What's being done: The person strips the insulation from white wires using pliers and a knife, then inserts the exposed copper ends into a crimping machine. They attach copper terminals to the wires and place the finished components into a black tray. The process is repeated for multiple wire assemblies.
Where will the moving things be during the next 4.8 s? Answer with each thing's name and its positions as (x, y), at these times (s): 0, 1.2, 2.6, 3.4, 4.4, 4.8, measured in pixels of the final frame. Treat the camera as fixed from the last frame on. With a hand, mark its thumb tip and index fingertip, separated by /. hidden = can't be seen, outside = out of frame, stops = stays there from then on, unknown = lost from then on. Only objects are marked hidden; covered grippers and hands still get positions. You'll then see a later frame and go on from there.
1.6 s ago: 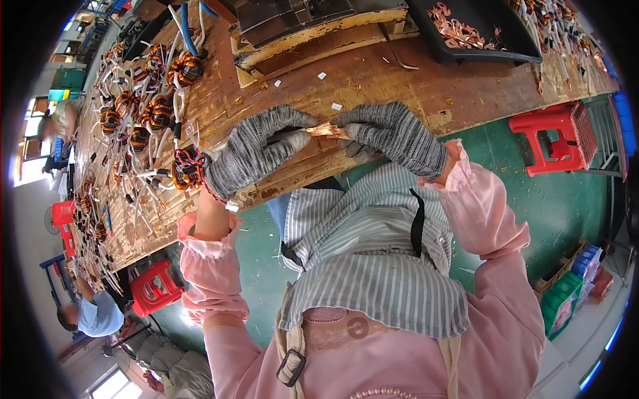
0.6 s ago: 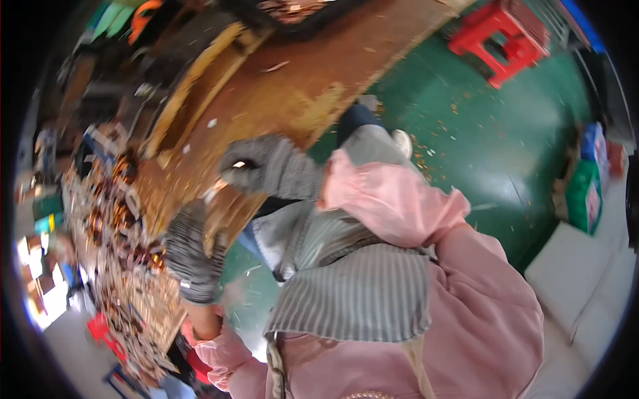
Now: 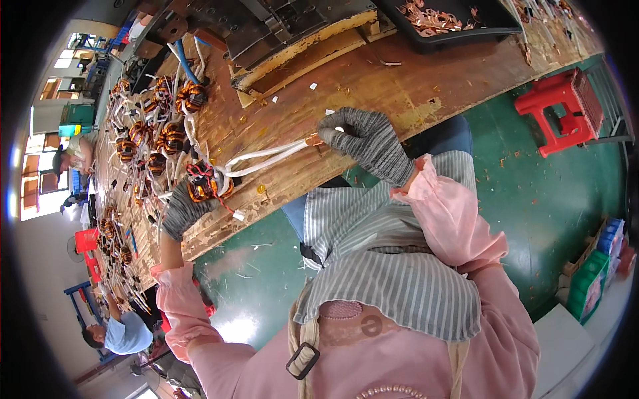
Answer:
copper toroidal coil with white leads: (207, 183) (160, 146) (241, 164) hidden (168, 106) (161, 100)
copper ring terminal: (318, 139) (289, 49) (325, 76) (307, 68) (301, 41) (291, 27)
left hand: (216, 201)/(209, 172) (164, 162)/(151, 149) (245, 153)/(226, 132) (246, 118)/(240, 110) (224, 92)/(212, 88) (214, 83)/(206, 76)
right hand: (326, 137)/(325, 132) (307, 43)/(293, 34) (330, 69)/(322, 70) (315, 63)/(304, 57) (319, 34)/(309, 31) (308, 16)/(299, 14)

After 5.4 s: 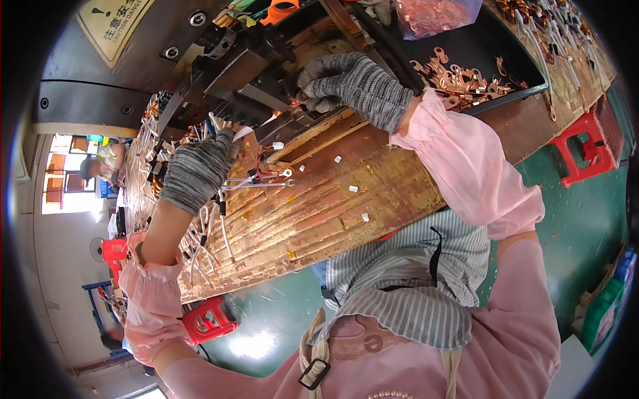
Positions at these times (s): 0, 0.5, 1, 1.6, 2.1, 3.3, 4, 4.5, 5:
copper toroidal coil with white leads: (188, 172) (188, 172) (189, 170) (191, 173) (205, 251) (289, 213) (525, 230) (594, 78) hidden
copper ring terminal: (298, 100) (295, 97) (300, 92) (300, 91) (321, 179) hidden hidden hidden hidden
left hand: (234, 146)/(225, 132) (233, 146)/(227, 127) (233, 145)/(223, 133) (233, 147)/(226, 133) (254, 203)/(243, 201) (303, 247)/(293, 236) (349, 242)/(348, 236) (366, 224)/(360, 216) (369, 222)/(363, 216)
right hand: (308, 86)/(301, 83) (303, 86)/(300, 83) (368, 43)/(363, 37) (409, 37)/(407, 32) (337, 164)/(331, 139) (344, 207)/(351, 200) (527, 247)/(522, 240) (591, 122)/(588, 115) (516, 38)/(520, 19)

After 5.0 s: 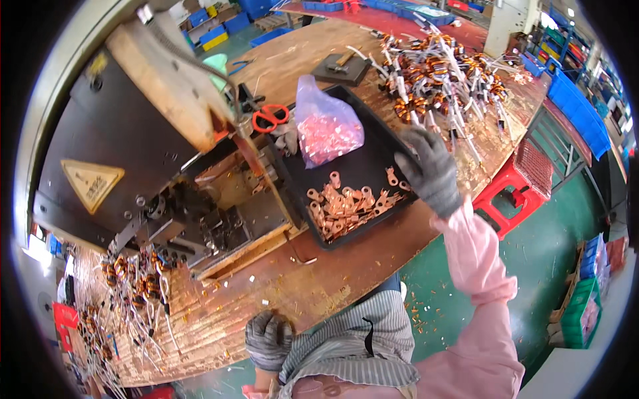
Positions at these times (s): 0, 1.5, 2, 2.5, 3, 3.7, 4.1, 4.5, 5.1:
copper toroidal coil with white leads: (160, 262) (171, 295) (197, 330) (175, 359) (187, 368) (195, 336) (194, 328) (193, 329) (188, 329)
left hand: (285, 324)/(279, 319) (166, 327)/(159, 326) (189, 331)/(184, 317) (180, 359)/(163, 345) (183, 371)/(170, 356) (213, 335)/(206, 313) (239, 331)/(227, 316) (237, 333)/(231, 316) (231, 330)/(229, 313)
right hand: (405, 151)/(409, 131) (325, 287)/(323, 283) (311, 303)/(306, 298) (198, 363)/(172, 354) (225, 351)/(215, 328) (253, 326)/(245, 317) (262, 317)/(259, 307) (277, 312)/(272, 305) (274, 312)/(288, 300)

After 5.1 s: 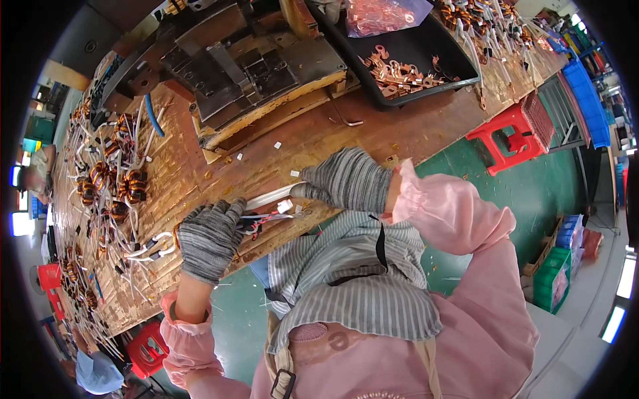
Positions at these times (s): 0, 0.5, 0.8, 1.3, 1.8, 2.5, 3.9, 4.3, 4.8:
copper toroidal coil with white leads: (184, 234) (184, 222) (186, 221) (191, 218) (185, 220) (185, 221) (205, 218) (199, 234) (171, 248)
copper ring terminal: hidden hidden hidden hidden hidden (329, 146) (315, 164) (316, 170) (298, 159)
left hand: (240, 226)/(237, 203) (246, 206)/(240, 183) (253, 205)/(245, 182) (260, 200)/(252, 182) (254, 202)/(247, 185) (255, 198)/(249, 186) (218, 223)/(209, 189) (209, 241)/(194, 212) (166, 248)/(155, 244)
right hand: (301, 192)/(314, 179) (366, 50)/(368, 49) (350, 51)/(350, 50) (349, 48)/(349, 46) (350, 26)/(350, 24) (342, 138)/(336, 129) (322, 162)/(318, 156) (323, 167)/(319, 164) (313, 156)/(301, 147)

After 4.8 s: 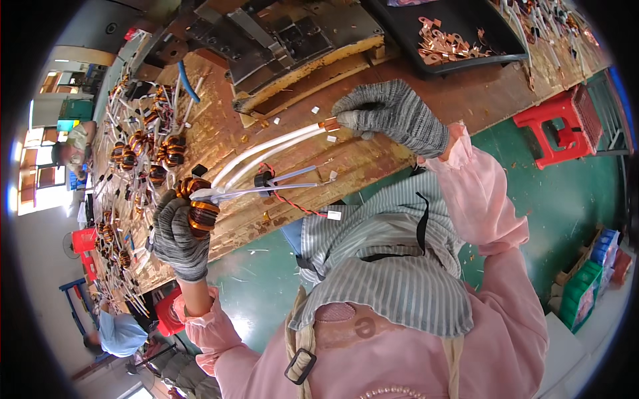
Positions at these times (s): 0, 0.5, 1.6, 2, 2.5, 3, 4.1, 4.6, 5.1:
copper toroidal coil with white leads: (198, 205) (178, 189) (227, 186) (219, 188) (188, 164) (181, 146) (167, 118) (166, 124) (168, 123)
copper ring terminal: (332, 124) (317, 90) (324, 116) (317, 119) (311, 86) (306, 71) (281, 41) stops
left hand: (197, 207)/(184, 202) (185, 191)/(168, 185) (272, 162)/(268, 147) (266, 159)/(263, 153) (244, 122)/(229, 121) (244, 113)/(224, 106) (222, 85)/(206, 80) stops
right hand: (348, 120)/(338, 112) (336, 84)/(322, 75) (332, 111)/(329, 108) (325, 110)/(321, 108) (325, 79)/(314, 75) (319, 58)/(306, 53) (289, 27)/(281, 26) (326, 0)/outside outside

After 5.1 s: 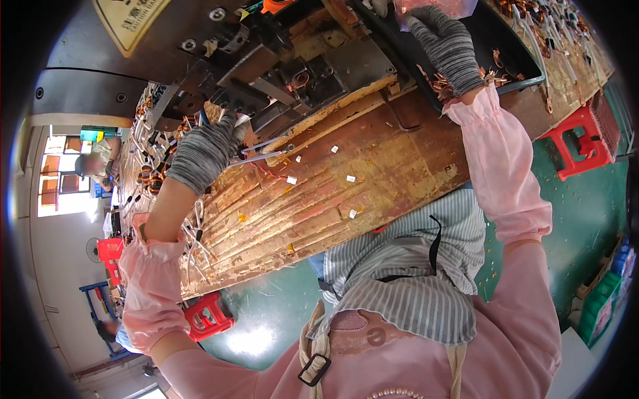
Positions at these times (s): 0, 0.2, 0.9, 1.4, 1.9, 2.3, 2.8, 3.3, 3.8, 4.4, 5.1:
copper toroidal coil with white leads: (194, 162) (195, 170) (204, 228) (261, 213) (264, 201) (427, 223) (579, 145) outside hidden hidden hidden
copper toroidal coil with white leads: (192, 186) (192, 186) (192, 186) (192, 186) (192, 186) (192, 186) (192, 186) (192, 186) (192, 186) (207, 174) (238, 232)
left hand: (242, 126)/(228, 117) (241, 135)/(227, 127) (290, 224)/(274, 217) (324, 210)/(309, 201) (291, 261)/(288, 259) (297, 254)/(295, 253) (321, 225)/(309, 216) (323, 220)/(315, 213) (334, 219)/(320, 208) (212, 190)/(197, 190) (240, 252)/(224, 246)
right hand: (413, 21)/(411, 18) (417, 17)/(414, 11) (339, 231)/(344, 223) (352, 199)/(353, 164) (300, 197)/(311, 194) (455, 255)/(457, 228) (572, 178)/(568, 178) (551, 8)/(557, 7) (570, 64)/(563, 54) (429, 169)/(429, 163) (414, 170)/(413, 165)

